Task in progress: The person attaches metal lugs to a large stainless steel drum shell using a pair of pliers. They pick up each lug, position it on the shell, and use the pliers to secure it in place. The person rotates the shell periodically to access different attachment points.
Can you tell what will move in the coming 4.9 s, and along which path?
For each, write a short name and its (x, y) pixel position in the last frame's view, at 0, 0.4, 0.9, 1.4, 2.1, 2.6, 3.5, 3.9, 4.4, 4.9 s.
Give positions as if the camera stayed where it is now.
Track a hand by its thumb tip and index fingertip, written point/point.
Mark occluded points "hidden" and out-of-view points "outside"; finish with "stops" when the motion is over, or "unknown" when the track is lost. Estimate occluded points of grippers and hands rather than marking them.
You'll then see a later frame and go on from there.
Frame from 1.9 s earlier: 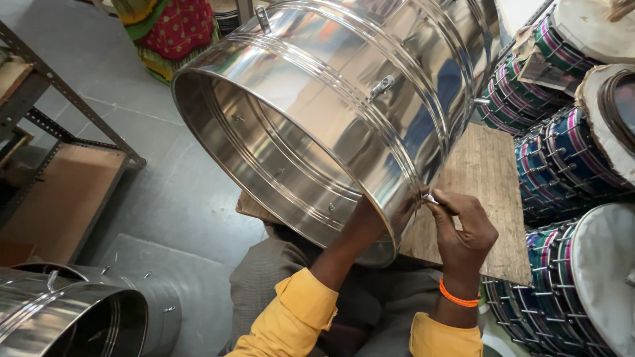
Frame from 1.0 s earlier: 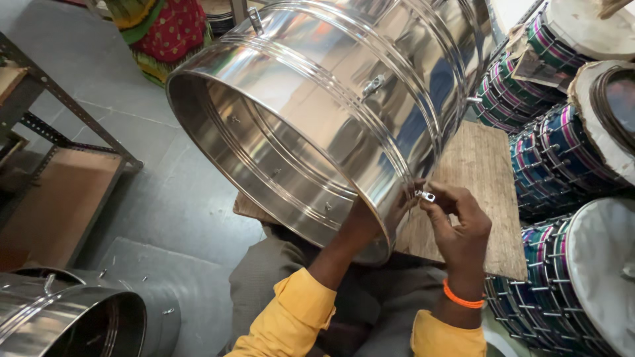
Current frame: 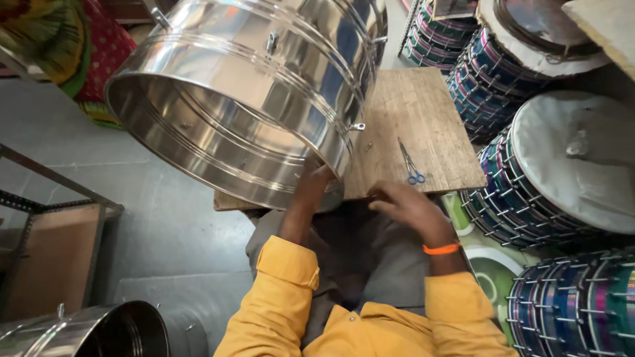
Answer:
small chrome lug: (357, 127) (360, 135) (352, 149) (367, 148) (355, 134) (355, 133) (366, 140) (362, 145) (357, 151) (350, 154)
left hand: (335, 166)/(339, 160) (346, 173)/(332, 161) (340, 191)/(333, 175) (343, 150)/(337, 132) (352, 146)/(351, 128) (352, 148)/(352, 132) (341, 171)/(338, 158) (333, 176)/(328, 165) (328, 187)/(324, 175) (323, 189)/(319, 176)
right hand: (374, 206)/(373, 194) (346, 201)/(348, 191) (349, 193)/(347, 190) (419, 144)/(421, 138) (357, 136)/(358, 126) (360, 140)/(362, 127) (355, 185)/(359, 178) (350, 181)/(352, 176) (350, 183)/(350, 184) (344, 192)/(348, 187)

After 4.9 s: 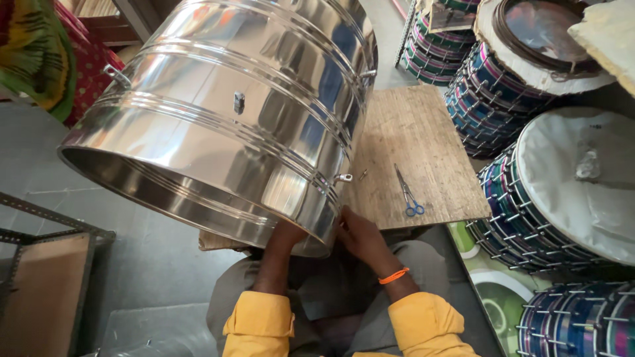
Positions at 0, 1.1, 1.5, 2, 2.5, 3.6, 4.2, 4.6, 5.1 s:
large stainless steel drum shell: (233, 121) (239, 121) (240, 120) (233, 113) (238, 132) (238, 110) (239, 112) (247, 110) (236, 100)
small chrome lug: (344, 178) (352, 172) (351, 166) (347, 155) (337, 172) (342, 182) (341, 192) (347, 180) (333, 160)
left hand: (317, 216)/(312, 202) (323, 220)/(320, 207) (328, 215)/(323, 210) (321, 218)/(320, 213) (338, 240)/(326, 224) (319, 235)/(308, 208) (317, 233)/(313, 210) (349, 237)/(337, 215) (317, 202)/(316, 190)
right hand: (337, 225)/(342, 219) outside (348, 275)/(340, 236) (511, 303)/(540, 291) (312, 239)/(330, 194) (427, 145)/(447, 72) (387, 109)/(466, 46) (425, 138)/(431, 115) (342, 212)/(345, 196)

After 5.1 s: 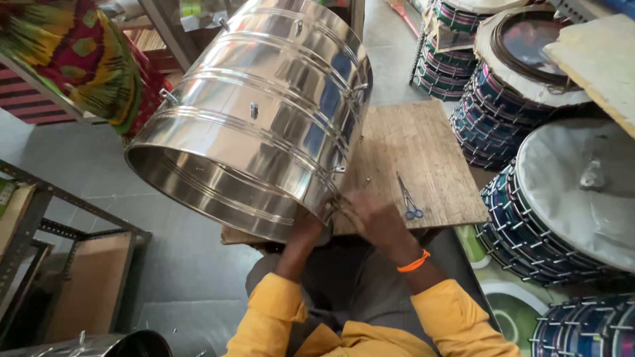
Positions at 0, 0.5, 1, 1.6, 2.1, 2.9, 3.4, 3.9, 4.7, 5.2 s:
large stainless steel drum shell: (256, 119) (249, 146) (257, 148) (256, 151) (254, 144) (252, 135) (249, 141) (256, 136) (253, 126) (253, 132)
small chrome lug: (339, 170) (336, 181) (335, 184) (334, 188) (346, 180) (347, 182) (344, 176) (340, 175) (339, 176) (337, 182)
left hand: (326, 207)/(325, 197) (321, 186)/(327, 171) (320, 194)/(336, 181) (283, 164)/(281, 150) (261, 146)/(260, 138) (261, 136)/(258, 127) (326, 218)/(326, 201) (333, 220)/(337, 211) (334, 218)/(328, 206) (324, 223)/(321, 217)
right hand: (344, 210)/(346, 195) (344, 191)/(343, 174) (348, 190)/(348, 186) (328, 176)/(340, 168) (260, 125)/(250, 117) (256, 123)/(251, 117) (360, 190)/(356, 184) (340, 225)/(340, 215) (341, 217)/(339, 214) (340, 223)/(336, 214)

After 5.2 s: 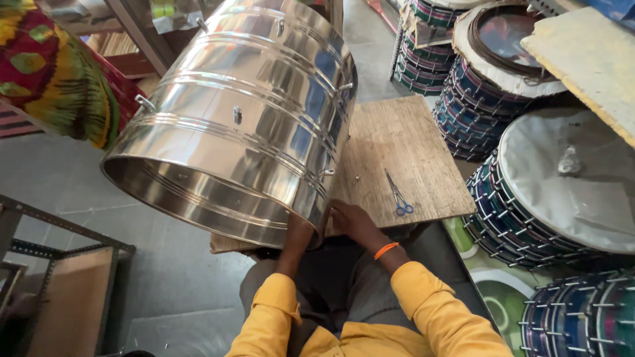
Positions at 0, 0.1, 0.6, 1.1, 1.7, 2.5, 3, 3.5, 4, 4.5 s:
large stainless steel drum shell: (238, 124) (238, 122) (237, 133) (231, 132) (217, 136) (234, 143) (239, 128) (264, 116) (260, 127) (264, 138)
small chrome lug: (327, 173) (329, 171) (335, 161) (330, 165) (318, 175) hidden hidden hidden hidden hidden
left hand: (317, 214)/(314, 208) (311, 217)/(309, 215) (241, 231)/(230, 228) (244, 233)/(232, 236) (252, 234)/(241, 232) (235, 236)/(227, 232) (117, 206)/(117, 189) (157, 152)/(166, 119) (168, 155)/(174, 133) (210, 166)/(206, 149)
right hand: (333, 213)/(328, 205) (332, 214)/(329, 207) (332, 227)/(332, 222) (302, 186)/(319, 139) (267, 183)/(228, 152) (283, 128)/(239, 98) (373, 52)/(355, 17) (379, 46)/(379, 38) (383, 28)/(377, 9) (395, 158)/(398, 148)

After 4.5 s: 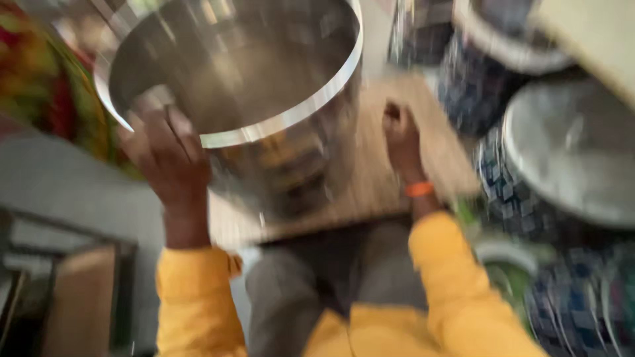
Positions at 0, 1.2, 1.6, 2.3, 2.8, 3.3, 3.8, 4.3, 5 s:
large stainless steel drum shell: (243, 94) (222, 89) (236, 93) (220, 105) (225, 100) (230, 92) (227, 97) (228, 94) (238, 91)
left hand: (185, 124)/(180, 106) (317, 107)/(287, 120) (264, 98)/(237, 99) (292, 141)/(246, 149) (294, 128)/(254, 136) (313, 86)/(304, 78) (345, 111)/(340, 110) (347, 110)/(340, 106) (207, 156)/(185, 137)
right hand: (386, 116)/(389, 106) (387, 157)/(381, 149) (377, 159)/(377, 150) (385, 76)/(387, 49) (368, 98)/(372, 89) (357, 106)/(364, 96) (361, 111)/(360, 100) (357, 110)/(368, 108) (346, 167)/(346, 160)

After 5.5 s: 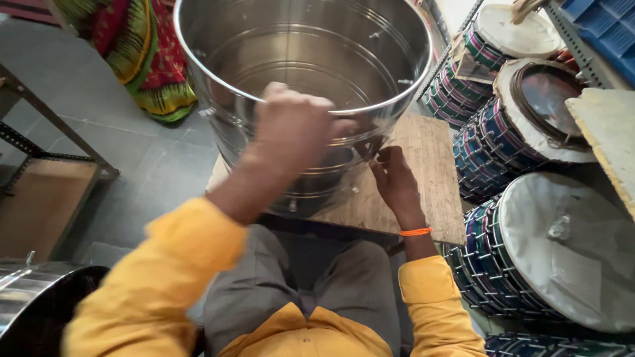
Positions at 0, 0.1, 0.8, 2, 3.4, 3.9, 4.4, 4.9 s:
large stainless steel drum shell: (298, 89) (302, 89) (312, 94) (316, 98) (305, 105) (319, 111) (325, 93) (303, 80)
left hand: (348, 133)/(311, 127) (377, 122)/(356, 124) (333, 130)/(291, 119) (348, 123)/(302, 114) (355, 122)/(319, 117) (352, 118)/(319, 107) (375, 124)/(340, 117) (375, 110)/(346, 113)
right hand: (372, 162)/(382, 153) (371, 166)/(380, 159) (361, 154)/(377, 151) (363, 164)/(376, 155) (385, 136)/(385, 143) (400, 136)/(397, 137) (390, 142)/(402, 137) (395, 126)/(389, 144)

